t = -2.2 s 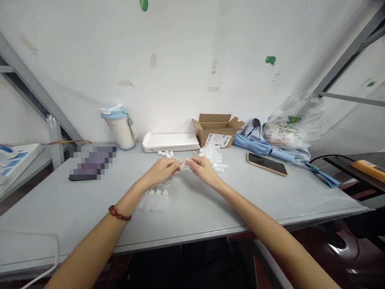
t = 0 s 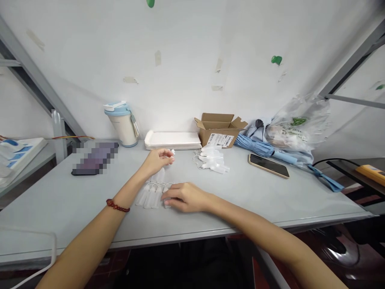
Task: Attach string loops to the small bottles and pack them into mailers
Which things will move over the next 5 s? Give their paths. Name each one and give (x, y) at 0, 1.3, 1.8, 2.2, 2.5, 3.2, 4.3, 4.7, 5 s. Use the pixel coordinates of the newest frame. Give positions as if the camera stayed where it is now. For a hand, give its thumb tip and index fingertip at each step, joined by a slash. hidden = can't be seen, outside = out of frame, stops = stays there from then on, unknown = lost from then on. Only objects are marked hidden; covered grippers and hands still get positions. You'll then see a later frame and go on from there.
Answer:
small translucent bottle with string loop: (166, 199) (183, 167) (188, 166) (189, 166) (190, 166) (187, 159) stops
small white bottle cap: (173, 153) (180, 159) (182, 162) (180, 163) (184, 164) (180, 160) (181, 159) (183, 159) (185, 159)
left hand: (177, 159)/(174, 156) (181, 164)/(182, 164) (182, 161)/(183, 161) (185, 159)/(181, 170) (186, 165)/(187, 167) (183, 155)/(181, 166) (184, 154)/(181, 167) (186, 158)/(182, 167) (188, 160)/(184, 165)
right hand: (166, 205)/(162, 203) (187, 172)/(185, 171) (191, 164)/(190, 161) (191, 164)/(190, 162) (192, 162)/(191, 161) (187, 161)/(188, 158) (189, 161)/(186, 156) (191, 158)/(192, 165) (192, 156)/(194, 162)

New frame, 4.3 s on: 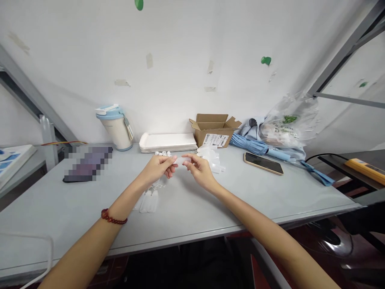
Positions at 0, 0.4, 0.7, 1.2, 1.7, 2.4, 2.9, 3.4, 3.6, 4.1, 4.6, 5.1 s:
small translucent bottle with string loop: (182, 161) (184, 161) (185, 161) (180, 163) (181, 163) (184, 167) (183, 163) (199, 153) (201, 154) hidden hidden hidden
left hand: (179, 156)/(176, 169) (181, 160)/(177, 169) (183, 161)/(180, 166) (179, 155)/(174, 171) (179, 156)/(172, 174) (182, 161)/(174, 177) (180, 159)/(175, 172) (155, 155)/(161, 155) (155, 156)/(162, 155) (157, 158)/(162, 156) (160, 160)/(163, 158) (160, 161)/(161, 161)
right hand: (185, 162)/(181, 157) (186, 159)/(188, 166) (187, 157)/(189, 164) (181, 167)/(180, 162) (182, 167)/(180, 162) (183, 160)/(192, 171) (184, 159)/(189, 168) (200, 154)/(197, 153) (202, 156)/(201, 158) (183, 167)/(178, 162) (160, 183)/(155, 178) (162, 182)/(163, 183)

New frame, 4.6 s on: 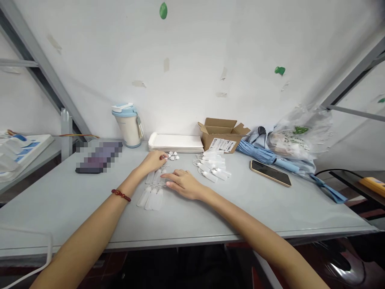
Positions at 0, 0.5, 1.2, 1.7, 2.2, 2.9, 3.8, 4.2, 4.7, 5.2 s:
small translucent bottle with string loop: (164, 177) (167, 177) (181, 160) (187, 166) (185, 166) (188, 166) (189, 166) (187, 164) stops
small white bottle cap: (165, 158) (165, 158) (175, 155) (180, 164) (179, 165) (181, 163) (183, 163) (181, 161) (182, 161) (184, 160)
left hand: (166, 159)/(169, 158) (167, 160)/(167, 161) (177, 159)/(179, 159) (181, 163)/(183, 164) (183, 163)/(180, 170) (185, 165)/(185, 165) (184, 167)/(185, 165) (185, 159)/(181, 167) (185, 158)/(181, 167) (188, 160)/(186, 161)
right hand: (166, 183)/(161, 177) (168, 181)/(168, 183) (185, 172)/(182, 173) (193, 170)/(192, 169) (191, 171)/(190, 171) (193, 168)/(193, 165) (194, 164)/(196, 164) (191, 166)/(192, 163) (191, 165)/(189, 162) (194, 161)/(192, 159)

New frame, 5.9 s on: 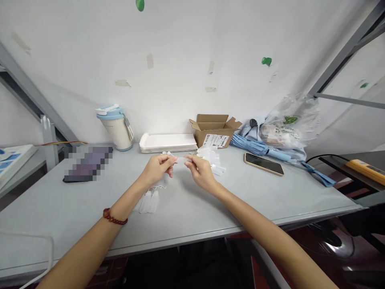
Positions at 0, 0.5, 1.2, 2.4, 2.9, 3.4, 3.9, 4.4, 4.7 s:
small translucent bottle with string loop: (182, 161) (183, 161) (194, 153) (200, 156) hidden hidden hidden hidden hidden
small translucent bottle with string loop: (154, 203) (154, 203) (154, 203) (154, 203) (153, 203) (158, 203) (170, 182) (180, 165) (177, 164)
small white bottle cap: hidden hidden hidden (164, 158) (162, 152) (163, 152) (165, 153) (173, 158) (174, 160)
left hand: (179, 158)/(174, 167) (179, 161)/(176, 168) (162, 161)/(170, 160) (167, 159)/(168, 163) (163, 149)/(162, 149) (163, 148)/(161, 149) (166, 151)/(165, 152) (175, 160)/(174, 159) (175, 162)/(177, 159)
right hand: (186, 161)/(182, 161) (185, 160)/(188, 169) (195, 155)/(192, 150) (199, 159)/(195, 157) (160, 214)/(150, 201) (158, 220)/(152, 205) (168, 192)/(166, 188) (179, 174)/(175, 171) (181, 176)/(175, 175)

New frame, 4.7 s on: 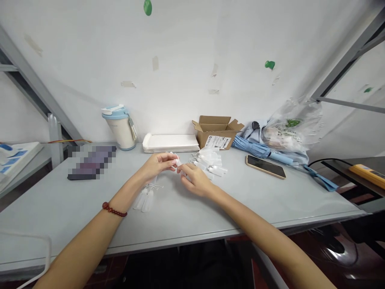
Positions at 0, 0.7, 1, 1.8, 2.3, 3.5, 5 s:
small translucent bottle with string loop: (179, 165) (184, 168) (187, 168) (186, 168) (185, 166) (183, 161) (187, 165)
left hand: (178, 162)/(179, 159) (180, 163)/(182, 167) (182, 165)/(182, 164) (182, 167)/(182, 166) (182, 160)/(181, 171) (180, 159)/(179, 166) (183, 165)/(183, 165)
right hand: (183, 177)/(177, 175) (189, 167)/(186, 166) (190, 165)/(188, 164) (190, 165)/(188, 164) (190, 164)/(189, 163) (186, 163)/(186, 163) (187, 160)/(194, 168)

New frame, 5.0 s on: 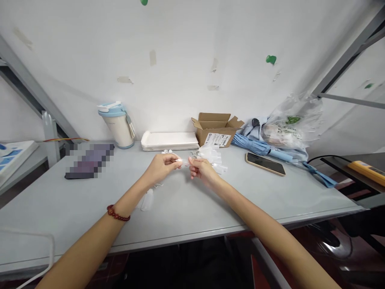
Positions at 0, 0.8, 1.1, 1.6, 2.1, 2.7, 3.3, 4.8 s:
small translucent bottle with string loop: (186, 163) (201, 151) (203, 153) hidden hidden hidden hidden hidden
small translucent bottle with string loop: (147, 201) (147, 201) (147, 201) (147, 201) (153, 201) (178, 170) (176, 166) (187, 168)
small white bottle cap: (180, 161) (195, 153) hidden hidden hidden hidden hidden hidden
small white bottle cap: hidden hidden (172, 163) (170, 152) (171, 156) (170, 152) (175, 160) (180, 164)
left hand: (183, 163)/(183, 163) (167, 164)/(174, 166) (169, 164)/(173, 168) (173, 158)/(170, 155) (174, 158)/(172, 154) (172, 156)/(170, 155) (177, 162)/(177, 159) (180, 165)/(183, 163)
right hand: (187, 158)/(194, 166) (204, 153)/(202, 150) (204, 159)/(203, 157) (163, 199)/(159, 187) (153, 210)/(152, 199) (177, 176)/(172, 172) (181, 177)/(175, 176) (183, 162)/(187, 167)

